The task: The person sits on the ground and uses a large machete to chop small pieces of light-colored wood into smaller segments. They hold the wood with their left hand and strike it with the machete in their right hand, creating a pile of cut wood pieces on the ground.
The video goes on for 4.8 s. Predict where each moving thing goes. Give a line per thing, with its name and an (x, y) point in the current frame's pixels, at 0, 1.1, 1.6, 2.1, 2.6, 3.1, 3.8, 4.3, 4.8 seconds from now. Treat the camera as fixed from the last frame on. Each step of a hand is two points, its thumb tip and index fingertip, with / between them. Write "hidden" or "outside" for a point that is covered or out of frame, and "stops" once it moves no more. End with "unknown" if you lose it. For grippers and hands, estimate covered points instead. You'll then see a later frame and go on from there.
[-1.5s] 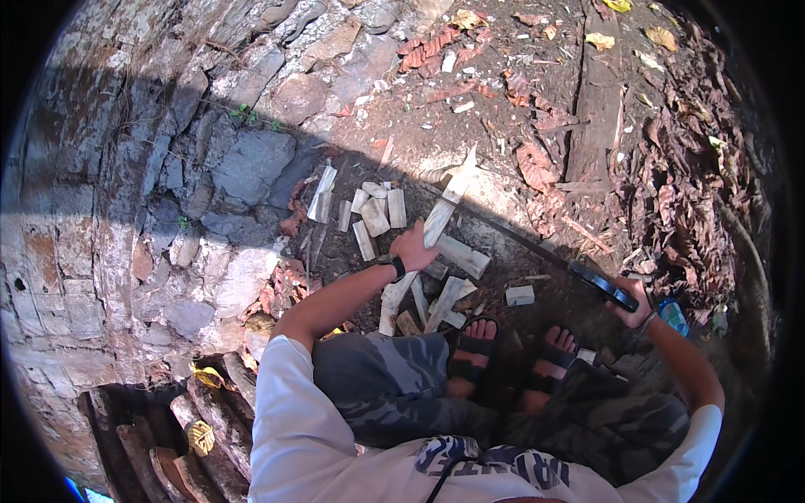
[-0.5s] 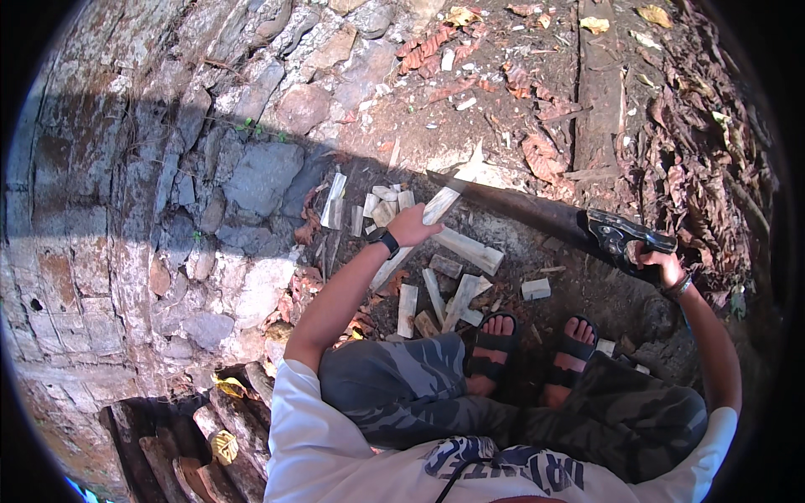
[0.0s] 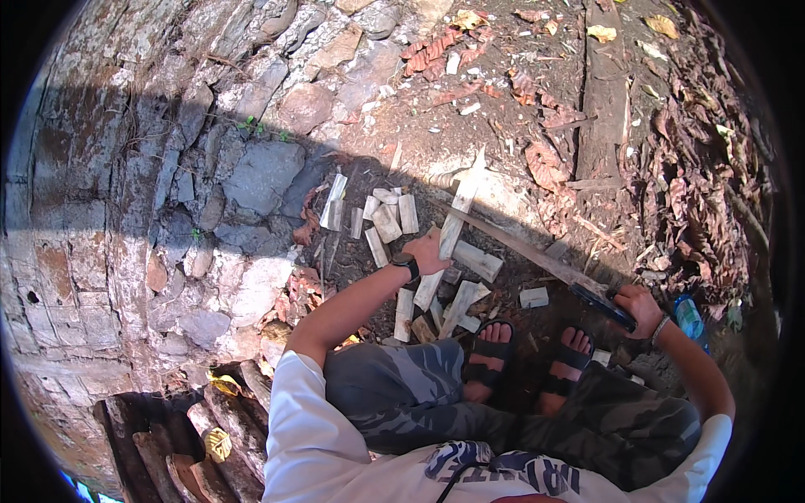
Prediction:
hand saw with black handle: (547, 263) (554, 272) (519, 257) (551, 265) (554, 279) (505, 250) (550, 280) (550, 278) (535, 272)
left hand: (449, 263)/(433, 236) (469, 234)/(449, 228) (468, 237)/(452, 231) (456, 233)/(440, 230) (464, 238)/(447, 230) (470, 238)/(454, 229) (469, 237)/(453, 231) stops
right hand: (615, 326)/(619, 308) (620, 344)/(625, 336) (587, 333)/(598, 327) (620, 339)/(633, 332) (625, 355)/(635, 349) (572, 323)/(583, 319) (610, 353)/(614, 350) (608, 358)/(618, 352) (593, 350)/(611, 344)

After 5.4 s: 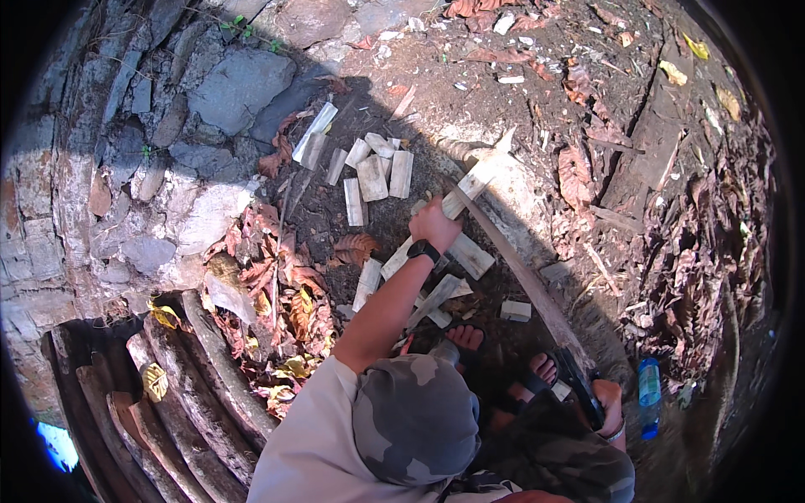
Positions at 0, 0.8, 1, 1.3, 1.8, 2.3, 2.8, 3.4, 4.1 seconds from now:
hand saw with black handle: (538, 297) (507, 263) (502, 258) (529, 291) (536, 300) (534, 294) (527, 290) (533, 298) (527, 301)
right hand: (570, 400)/(584, 400) (545, 365)/(559, 366) (545, 362)/(560, 362) (561, 392)/(575, 392) (568, 406)/(584, 407) (566, 398)/(580, 398) stops

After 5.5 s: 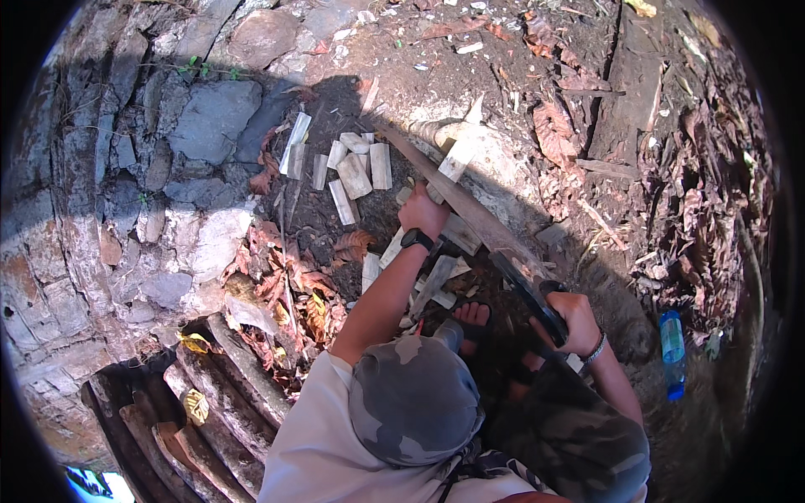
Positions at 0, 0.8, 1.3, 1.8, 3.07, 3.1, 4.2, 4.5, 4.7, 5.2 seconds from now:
hand saw with black handle: (488, 231) (532, 271) (530, 268) (507, 236) (555, 239) (555, 240) (547, 250) (549, 261) stops
long pale wood plank: (430, 199) (431, 202) (432, 201) (397, 224) (399, 229) (399, 229) (411, 217) (408, 209) (429, 183) (432, 189)
short pale wood block: hidden hidden hidden (457, 141) (446, 140) (438, 141) (328, 160) stops
left hand: (446, 200)/(424, 190) (448, 199)/(427, 190) (447, 201)/(427, 192) (431, 195)/(409, 187) (448, 158)/(429, 141) (441, 160)/(421, 144) (409, 235)/(397, 215) (409, 227)/(396, 209) (426, 211)/(410, 192) (428, 221)/(414, 200)
right hand: (541, 328)/(559, 325) (583, 377)/(598, 371) (577, 369)/(596, 368) (560, 340)/(577, 337) (574, 355)/(585, 350) (575, 355)/(585, 350) (565, 347)/(565, 347) stops

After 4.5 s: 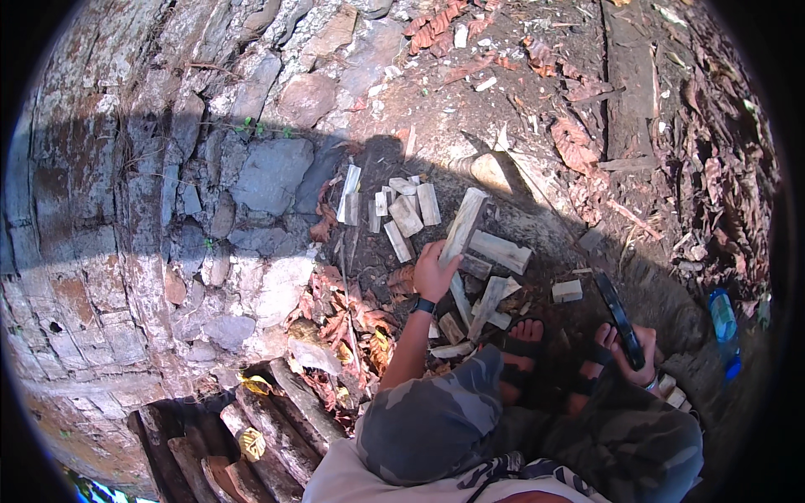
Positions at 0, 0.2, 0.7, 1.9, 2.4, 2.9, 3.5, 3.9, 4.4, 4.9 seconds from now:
hand saw with black handle: (589, 262) (590, 262) (590, 263) (591, 247) (590, 241) (584, 242) (587, 257) (542, 255) (537, 251) (533, 248)
long pale wood plank: (457, 239) (473, 212) (476, 218) (475, 224) (475, 224) (474, 228) (484, 220) stops
flat grayish wood slat: (487, 307) (487, 307) (487, 307) (490, 303) (453, 297) (432, 272) stops
left hand: (460, 256)/(447, 241) (474, 239)/(457, 224) (477, 249)/(462, 232) (485, 320)/(475, 305) (452, 319)/(446, 306) (466, 275)/(441, 251) (498, 226)/(478, 215) stops
right hand: (616, 344)/(615, 342) (616, 344)/(615, 341) (617, 343)/(619, 344) (621, 339)/(626, 338) (619, 338)/(624, 338) (615, 337)/(617, 340) (619, 343)/(621, 342) (600, 336)/(607, 332) (598, 331)/(608, 328) (598, 328)/(611, 323)

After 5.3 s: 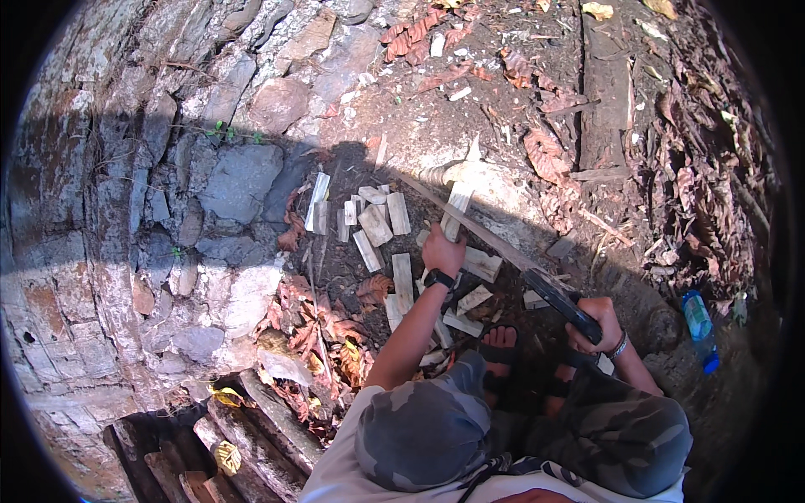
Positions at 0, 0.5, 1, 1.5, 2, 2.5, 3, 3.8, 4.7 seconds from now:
right hand: (571, 330)/(585, 326) (573, 335)/(587, 331) (576, 334)/(589, 329) (578, 333)/(589, 329) (585, 326)/(595, 322) (587, 327)/(599, 324) (589, 332)/(599, 329) (574, 327)/(585, 320) (581, 320)/(590, 316)

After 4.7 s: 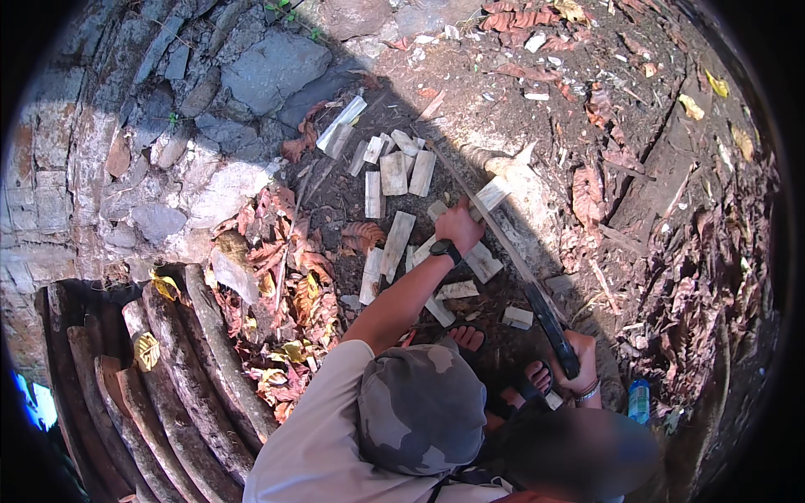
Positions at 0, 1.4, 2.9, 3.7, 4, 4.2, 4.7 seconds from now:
hand saw with black handle: (513, 257) (536, 300) (503, 252) (541, 318) (500, 247) (520, 281) (505, 264)
long pale wood plank: (463, 219) (459, 218) (459, 218) (460, 215) (457, 214) (452, 214) (446, 215)
left hand: (480, 222)/(465, 205) (477, 219)/(460, 206) (473, 222)/(460, 209) (464, 219)/(453, 206) (464, 223)/(452, 213) (459, 219)/(446, 209) (457, 223)/(444, 215)
right hand: (552, 358)/(561, 359) (561, 396)/(569, 396) (543, 349)/(552, 347) (563, 409)/(576, 409) (532, 353)/(546, 346) (551, 385)/(562, 381) (543, 368)/(552, 362)

